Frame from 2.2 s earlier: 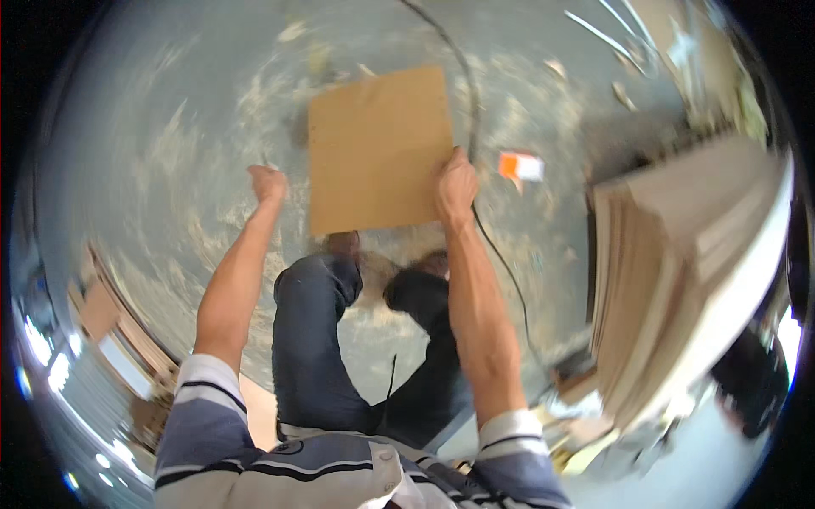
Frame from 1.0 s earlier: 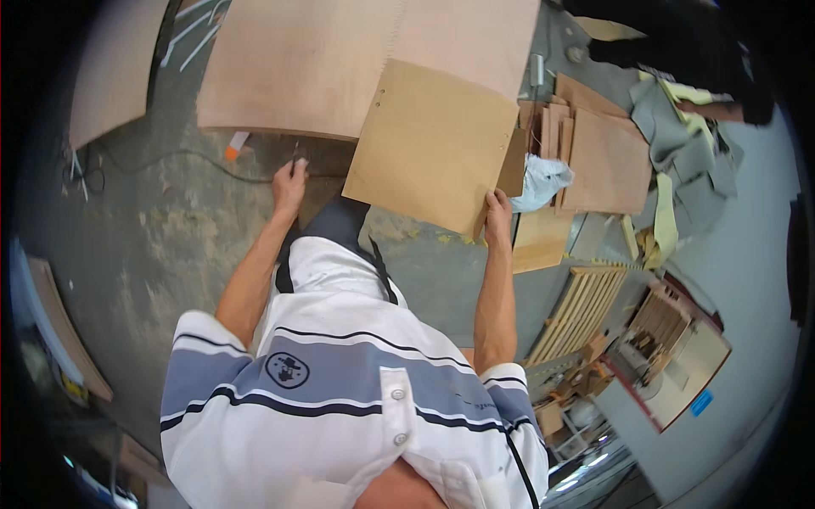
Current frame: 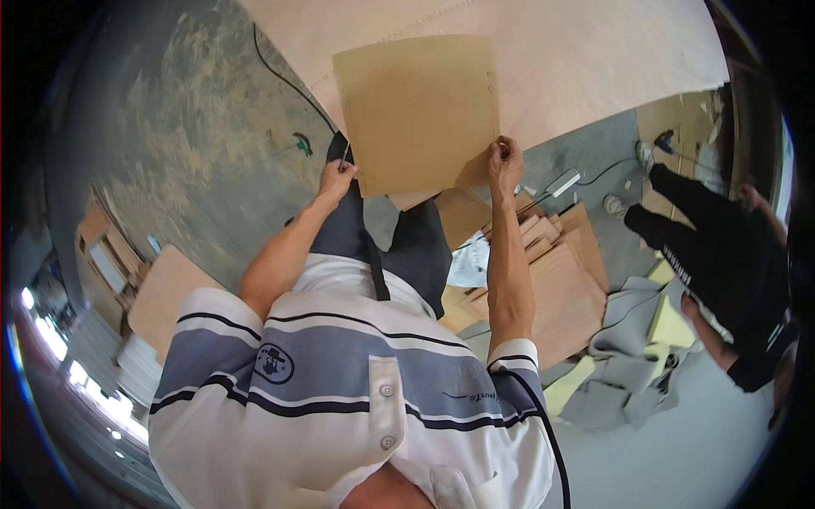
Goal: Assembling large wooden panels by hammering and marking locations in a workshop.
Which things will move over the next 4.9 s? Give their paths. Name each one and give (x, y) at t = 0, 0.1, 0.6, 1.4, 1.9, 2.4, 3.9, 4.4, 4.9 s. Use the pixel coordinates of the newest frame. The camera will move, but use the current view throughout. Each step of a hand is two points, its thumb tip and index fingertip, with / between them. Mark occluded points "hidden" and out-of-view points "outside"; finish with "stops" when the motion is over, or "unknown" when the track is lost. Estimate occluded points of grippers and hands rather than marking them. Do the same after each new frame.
slim marking pen: (344, 158) (353, 173) (420, 154) (502, 95) (505, 96) (502, 90) (523, 158) (526, 155) (491, 107)
left hand: (354, 170)/(353, 172) (364, 181)/(363, 184) (408, 156)/(405, 159) (397, 206)/(383, 189) (415, 208)/(388, 191) (414, 208)/(391, 194) (370, 144)/(362, 147) (373, 146)/(364, 146) (367, 149)/(344, 130)
right hand: (495, 146)/(500, 141) (498, 139)/(503, 132) (418, 162)/(418, 159) (484, 103)/(501, 94) (488, 102)/(505, 88) (477, 97)/(496, 84) (518, 153)/(517, 142) (519, 157)/(524, 146) (489, 115)/(487, 98)

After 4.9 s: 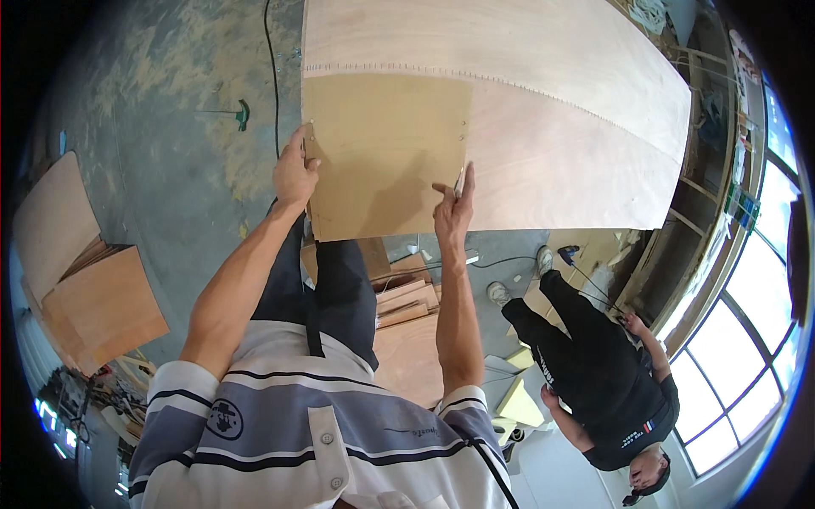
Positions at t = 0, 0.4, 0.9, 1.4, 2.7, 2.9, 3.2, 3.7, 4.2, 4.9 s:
slim marking pen: (458, 182) (377, 141) (343, 138) (339, 133) (342, 151) (341, 152) (335, 150) (362, 158) (483, 149) (480, 145)
left hand: (318, 160)/(307, 128) (323, 162)/(318, 132) (324, 162)/(313, 139) (328, 162)/(316, 145) (323, 162)/(316, 142) (322, 163)/(315, 141) (320, 163)/(313, 142) (322, 164)/(309, 136) (319, 141)/(368, 115) (315, 139)/(362, 117)
right hand: (453, 189)/(459, 172) (365, 134)/(363, 125) (335, 130)/(335, 124) (329, 129)/(329, 122) (332, 147)/(333, 140) (330, 147)/(331, 141) (326, 147)/(329, 144) (346, 149)/(346, 143) (481, 142)/(482, 140) (473, 132)/(473, 132)

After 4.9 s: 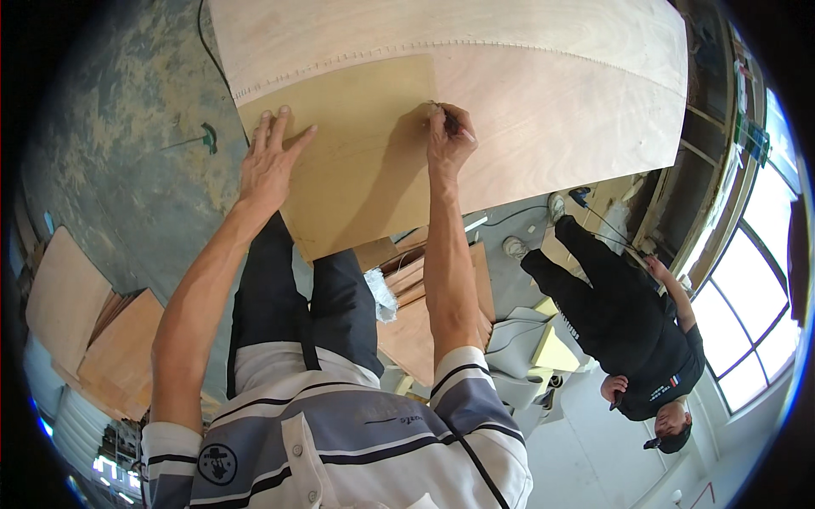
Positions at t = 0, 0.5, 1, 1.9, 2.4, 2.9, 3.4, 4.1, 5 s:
square tan template board with holes: (353, 150) (353, 150) (353, 149) (348, 149) (353, 156) (354, 148) (334, 140) (513, 104) (652, 124)
slim marking pen: (452, 122) (450, 120) (454, 143) (445, 139) (480, 220) hidden hidden hidden hidden
right hand: (441, 109)/(441, 108) (439, 108)/(438, 109) (446, 131)/(447, 129) (435, 129)/(437, 128) (478, 211)/(483, 208) (438, 233)/(438, 235) (413, 325)/(410, 327) (493, 304)/(490, 305) (636, 251)/(634, 251)

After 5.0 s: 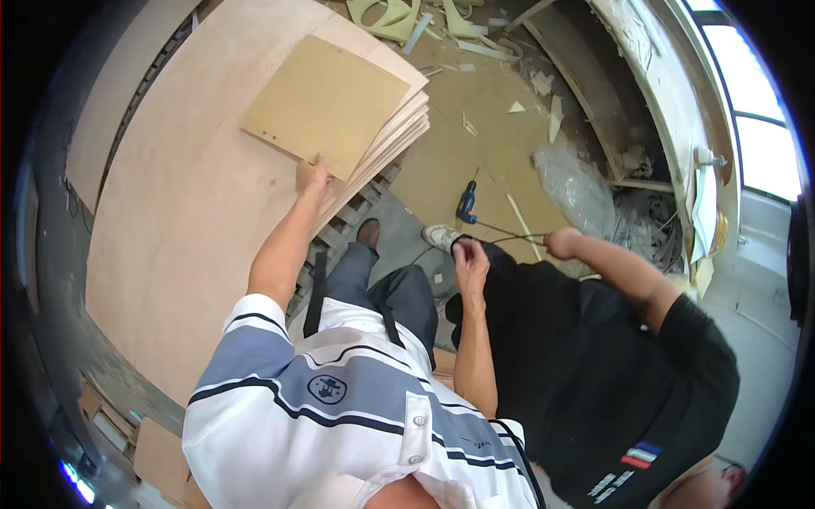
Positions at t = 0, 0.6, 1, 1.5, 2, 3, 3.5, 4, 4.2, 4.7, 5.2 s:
square tan template board with holes: (325, 104) (334, 84) (344, 88) (349, 88) (344, 87) stops
slim marking pen: hidden hidden (416, 71) (421, 76) (424, 77) (421, 80) (428, 80) (428, 73) (428, 74) (428, 78) (430, 82)
left hand: (319, 160)/(320, 168) (322, 136)/(296, 147) (356, 138)/(318, 138) (368, 151)/(343, 138) (369, 152)/(345, 140) (366, 156)/(342, 145) (360, 154)/(343, 143) (349, 171)/(335, 158) (345, 170)/(335, 155) (345, 176)/(330, 160) (350, 175)/(332, 159)
right hand: (451, 257)/(455, 255) (436, 81)/(439, 77) (420, 89)/(406, 69) (425, 94)/(410, 71) (425, 94)/(412, 74) (423, 95)/(414, 82) (426, 96)/(419, 82) (427, 89)/(424, 76) (426, 90)/(423, 78) (427, 92)/(422, 83) (428, 93)/(423, 86)

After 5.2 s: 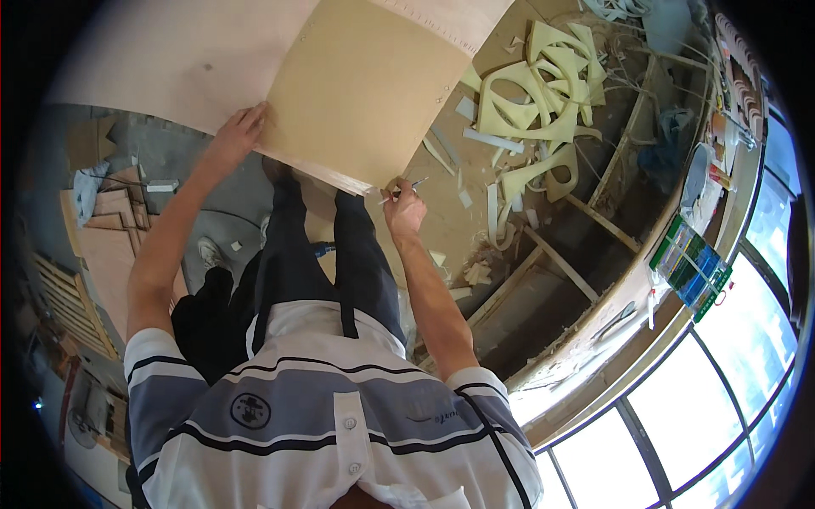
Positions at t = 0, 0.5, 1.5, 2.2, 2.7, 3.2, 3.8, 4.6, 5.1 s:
square tan template board with holes: (360, 89) (366, 90) (352, 91) (354, 93) (364, 89) (357, 87) (355, 84) (351, 80) (374, 79)
slim marking pen: (402, 191) (403, 187) (368, 88) (416, 197) (405, 190) (440, 130) (454, 83) hidden hidden
left hand: (251, 146)/(262, 117) (286, 147)/(295, 115) (317, 137)/(321, 113) (299, 150)/(317, 112) (299, 159)/(317, 115) (296, 161)/(315, 115) (296, 157)/(311, 117) (316, 130)/(321, 111) (343, 111)/(338, 90)
right hand: (386, 192)/(395, 184) (384, 192)/(396, 187) (373, 80)/(367, 81) (399, 196)/(409, 188) (389, 193)/(396, 188) (441, 128)/(454, 125) (448, 76)/(454, 78) (456, 76)/(455, 79) (465, 73)/(471, 80)

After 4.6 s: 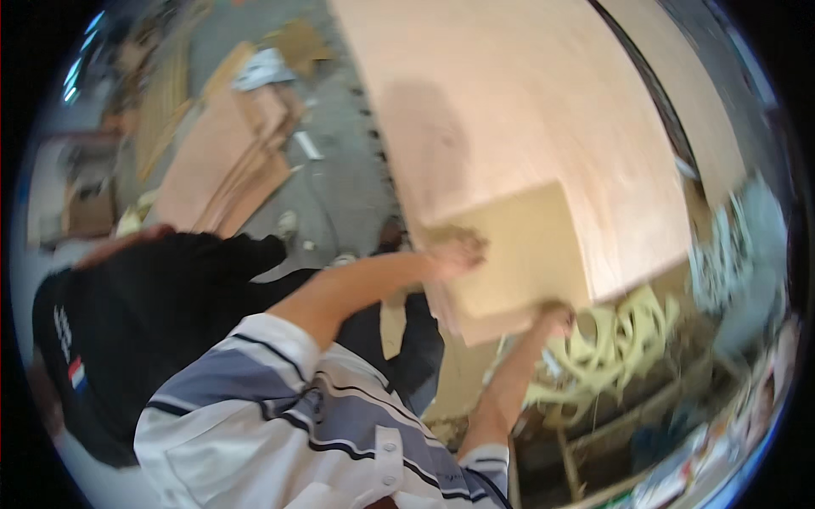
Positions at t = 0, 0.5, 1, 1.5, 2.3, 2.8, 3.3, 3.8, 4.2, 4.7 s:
square tan template board with holes: (512, 252) (525, 266) (502, 262) (510, 264) (510, 262) (509, 262) (508, 262) (507, 260) (509, 261) (520, 270)
slim marking pen: hidden hidden hidden (543, 211) (544, 215) (536, 222) (530, 221) (530, 220) (559, 273) (560, 333)
left hand: (465, 265)/(479, 256) (493, 272)/(501, 254) (461, 269)/(476, 264) (463, 273)/(482, 267) (465, 274)/(482, 267) (471, 273)/(480, 267) (467, 275)/(483, 266) (469, 274)/(484, 265) (461, 281)/(485, 267) (460, 282)/(497, 270)
right hand: (569, 307)/(566, 307) (576, 311)/(574, 317) (570, 283)/(570, 273) (544, 209)/(541, 207) (543, 206)/(541, 211) (538, 216)/(535, 218) (530, 214)/(529, 218) (525, 212)/(525, 215) (558, 264)/(559, 266) (562, 326)/(563, 327)

